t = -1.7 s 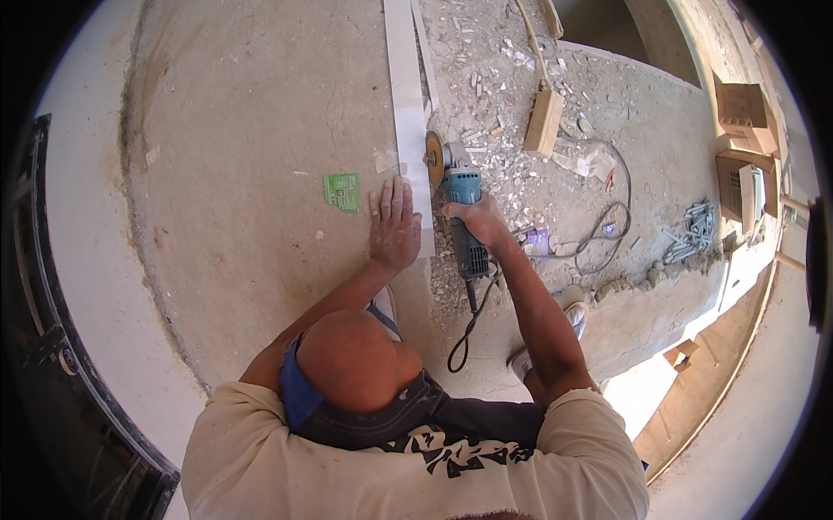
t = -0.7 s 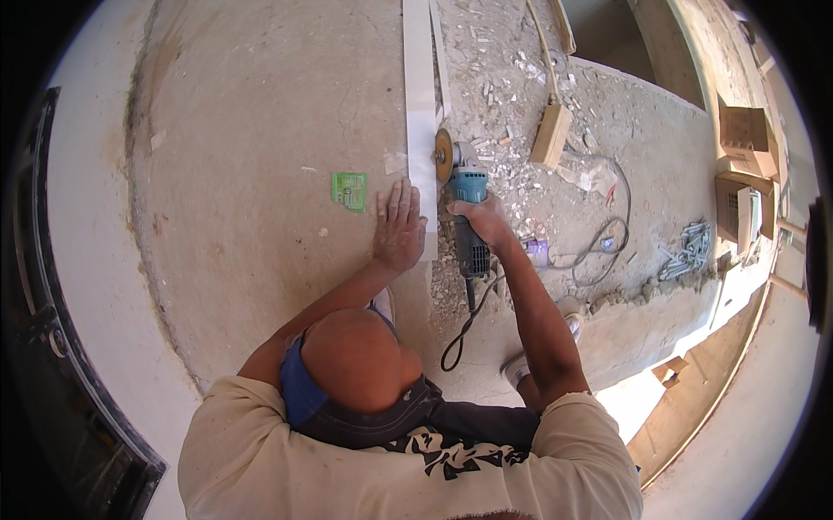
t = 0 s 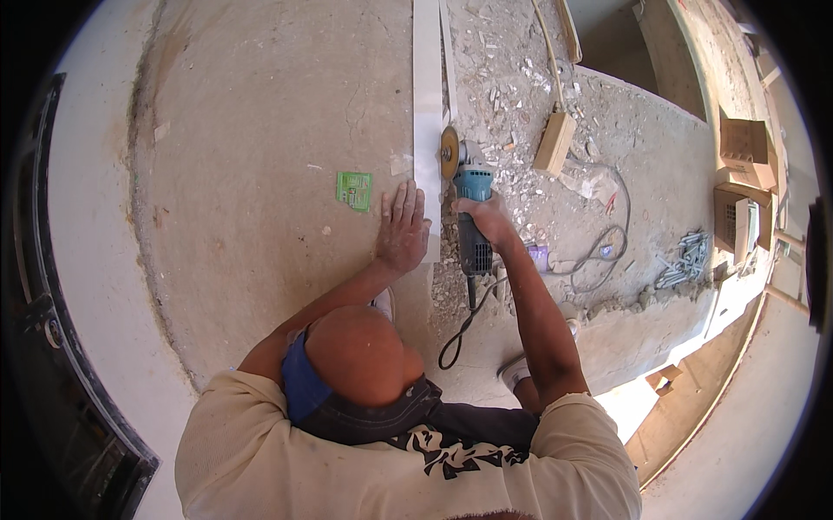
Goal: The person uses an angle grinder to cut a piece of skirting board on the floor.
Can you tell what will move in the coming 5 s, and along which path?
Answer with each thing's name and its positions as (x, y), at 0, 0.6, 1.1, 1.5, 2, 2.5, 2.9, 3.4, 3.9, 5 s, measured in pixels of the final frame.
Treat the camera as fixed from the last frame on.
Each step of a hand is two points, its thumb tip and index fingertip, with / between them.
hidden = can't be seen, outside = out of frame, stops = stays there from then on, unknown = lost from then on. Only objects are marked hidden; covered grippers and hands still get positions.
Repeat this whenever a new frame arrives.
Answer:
teal and black angle grinder: (474, 199) (474, 194) (474, 192) (475, 189) (475, 187) (476, 182) (476, 179) (476, 177) (474, 173) (475, 162)
right hand: (455, 205)/(460, 198) (456, 199)/(460, 197) (456, 197)/(460, 195) (456, 195)/(461, 193) (455, 191)/(462, 188) (457, 187)/(463, 183) (458, 183)/(463, 182) (457, 181)/(463, 180) (457, 177)/(461, 178) (458, 165)/(462, 167)

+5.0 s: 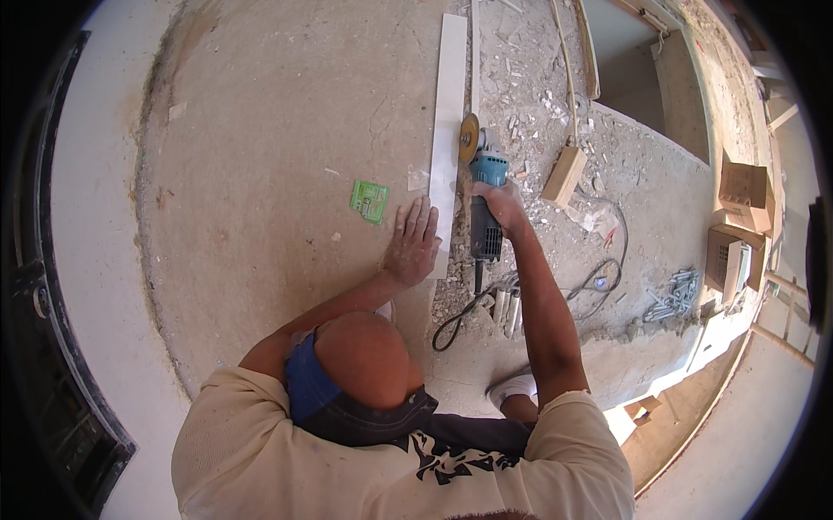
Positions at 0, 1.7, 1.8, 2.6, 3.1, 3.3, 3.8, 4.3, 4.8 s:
teal and black angle grinder: (488, 186) (506, 193) (506, 199) (482, 226) (480, 227) (482, 223) (481, 226) (481, 220) (482, 216)
long white skirting board: (446, 142) (443, 138) (443, 148) (439, 170) stops
left hand: (439, 241)/(433, 209) (450, 212)/(439, 175) (449, 228)/(444, 192) (445, 256)/(429, 212) stops
right hand: (472, 187)/(475, 189) (489, 194)/(491, 195) (491, 198)/(493, 199) (467, 229)/(472, 223) (462, 230)/(467, 224) (464, 226)/(469, 221) (463, 227)/(468, 221) (464, 224)/(469, 219) (466, 218)/(469, 214)

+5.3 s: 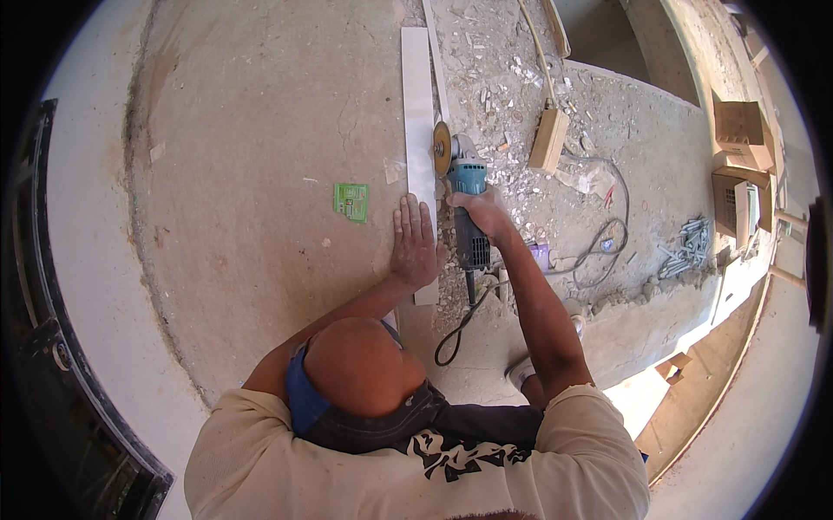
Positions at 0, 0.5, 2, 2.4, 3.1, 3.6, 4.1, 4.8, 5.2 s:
teal and black angle grinder: (469, 194) (468, 189) (468, 178) (467, 175) (470, 169) (467, 169) (471, 162) (470, 155) (467, 151)
right hand: (452, 199)/(456, 197) (453, 193)/(456, 191) (452, 181)/(457, 185) (451, 178)/(454, 183) (452, 174)/(457, 179) (450, 173)/(455, 178) (453, 168)/(458, 169) (453, 160)/(457, 165) (450, 157)/(454, 162)

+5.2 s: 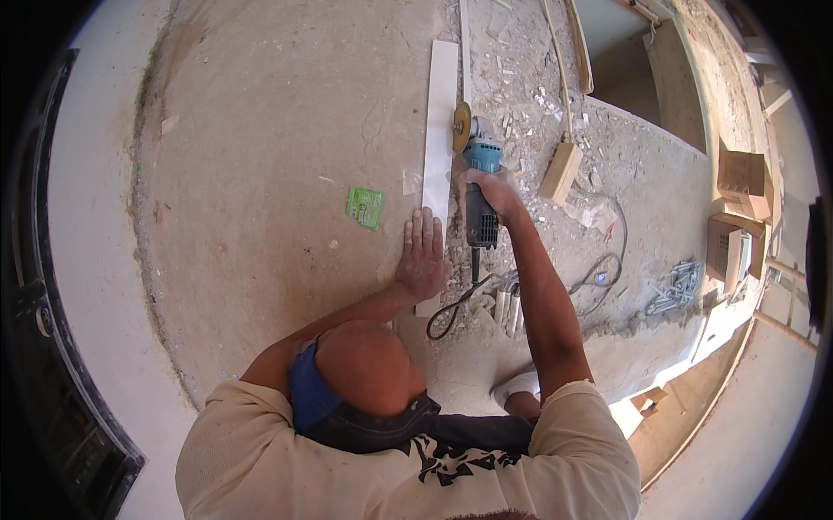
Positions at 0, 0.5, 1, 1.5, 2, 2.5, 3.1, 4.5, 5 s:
teal and black angle grinder: (483, 173) (483, 170) (487, 163) (506, 173) (493, 188) (482, 189) (480, 183) (481, 175) (482, 168)
long white skirting board: (437, 168) (438, 168) (440, 168) (437, 171) (434, 185) (433, 185) (434, 184) hidden (436, 181)
left hand: (449, 263)/(435, 218) (449, 262)/(436, 218) (451, 260)/(436, 217) (452, 185)/(429, 143) (451, 203)/(426, 165) (451, 203)/(417, 165) (451, 204)/(419, 164) unknown
right hand: (466, 176)/(469, 181) (465, 173)/(469, 176) (470, 163)/(474, 167) (490, 173)/(494, 179) (476, 190)/(481, 192) (467, 190)/(471, 191) (463, 186)/(467, 186) (465, 177)/(469, 177) (465, 169)/(468, 172)

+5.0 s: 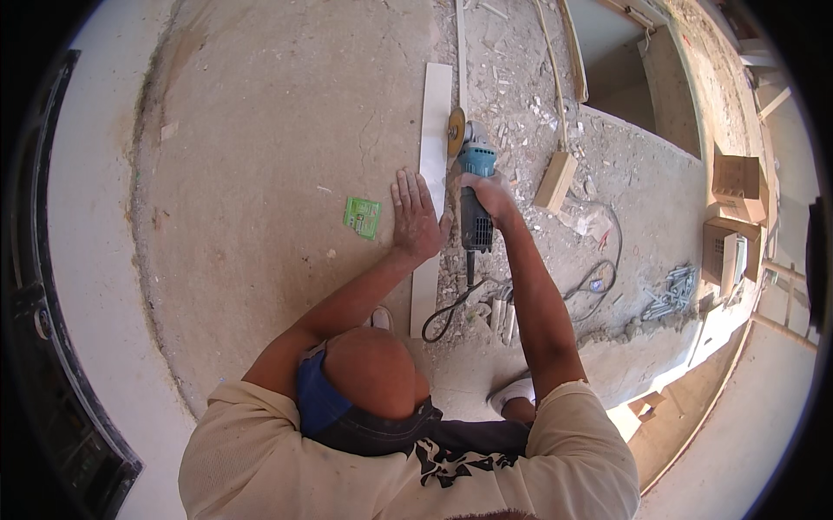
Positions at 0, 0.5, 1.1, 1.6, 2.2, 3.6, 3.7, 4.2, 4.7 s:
teal and black angle grinder: (476, 178) (475, 175) (477, 171) (474, 166) (478, 160) (478, 150) (476, 149) (477, 145) (476, 140)
right hand: (460, 179)/(463, 182) (460, 175)/(463, 180) (460, 172)/(463, 173) (459, 169)/(463, 167) (462, 162)/(464, 163) (461, 152)/(462, 155) (460, 151)/(461, 155) (461, 147)/(465, 152) (459, 143)/(465, 150)

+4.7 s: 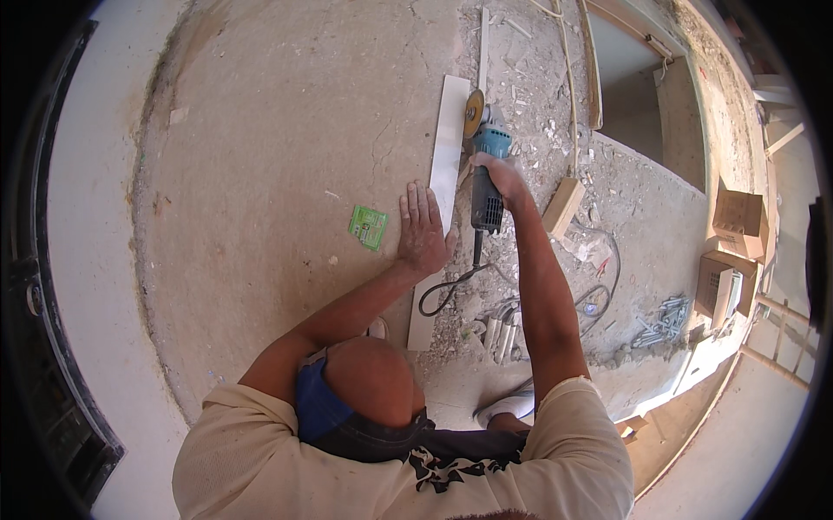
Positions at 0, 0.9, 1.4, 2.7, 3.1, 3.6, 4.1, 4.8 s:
teal and black angle grinder: (489, 159) (490, 154) (488, 152) (490, 143) (490, 143) (491, 139) stops
right hand: (473, 160)/(477, 167) (473, 154)/(476, 160) (473, 152)/(476, 159) (474, 143)/(476, 148) (473, 142)/(474, 147) (474, 138)/(476, 143) (474, 132)/(476, 138) (480, 133)/(482, 140)

